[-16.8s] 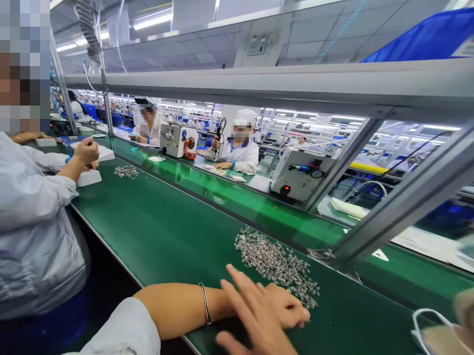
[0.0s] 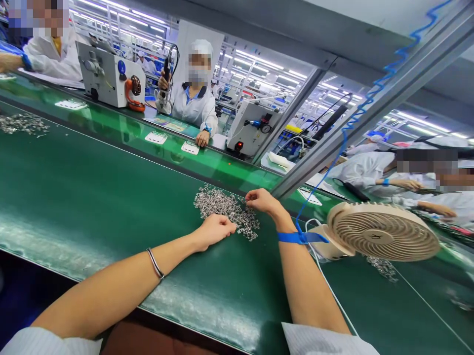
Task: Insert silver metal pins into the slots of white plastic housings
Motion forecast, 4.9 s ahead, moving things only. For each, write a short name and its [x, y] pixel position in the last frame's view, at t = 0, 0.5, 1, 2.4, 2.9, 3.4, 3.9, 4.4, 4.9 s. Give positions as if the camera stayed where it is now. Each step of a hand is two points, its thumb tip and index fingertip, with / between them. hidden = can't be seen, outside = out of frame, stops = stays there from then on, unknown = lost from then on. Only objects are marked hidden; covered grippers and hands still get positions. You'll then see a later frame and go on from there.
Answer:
right hand: [244, 202]/[246, 203] [257, 201]/[258, 201] unknown

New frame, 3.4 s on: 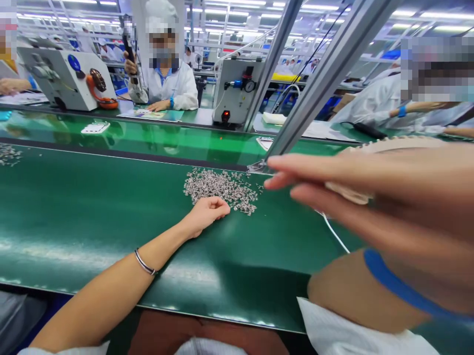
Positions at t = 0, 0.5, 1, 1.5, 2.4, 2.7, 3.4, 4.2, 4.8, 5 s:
small silver metal pin: hidden hidden hidden hidden hidden hidden [246, 178] [229, 205] stops
left hand: [231, 210]/[227, 212] [230, 209]/[226, 211] [233, 208]/[227, 211] [234, 207]/[227, 211] [233, 210]/[228, 214] [233, 211]/[229, 215] [220, 200]/[224, 203] [230, 206]/[228, 213] stops
right hand: [303, 209]/[278, 180] [254, 161]/[252, 168] [268, 159]/[257, 170] [271, 173]/[260, 179] [244, 170]/[245, 175] [240, 172]/[244, 176] [246, 178]/[243, 181] [229, 205]/[232, 213] stops

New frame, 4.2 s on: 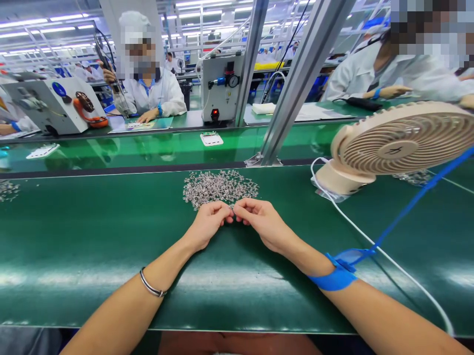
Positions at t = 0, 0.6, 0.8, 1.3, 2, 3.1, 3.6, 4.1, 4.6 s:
small silver metal pin: [232, 208] [235, 207] [233, 207] [252, 191] [263, 189] hidden hidden hidden hidden
left hand: [233, 209]/[233, 217] [232, 210]/[231, 218] [230, 210]/[230, 217] [234, 215]/[232, 223] [224, 205]/[228, 192] [225, 211]/[217, 192] [232, 219]/[229, 196] [238, 226]/[235, 201] [222, 209]/[212, 189]
right hand: [231, 208]/[236, 216] [235, 206]/[242, 212] [234, 207]/[239, 214] [253, 192]/[252, 199] [268, 189]/[260, 188] [257, 195]/[251, 197] [253, 193]/[246, 192] [245, 203]/[240, 202] [254, 193]/[249, 194]

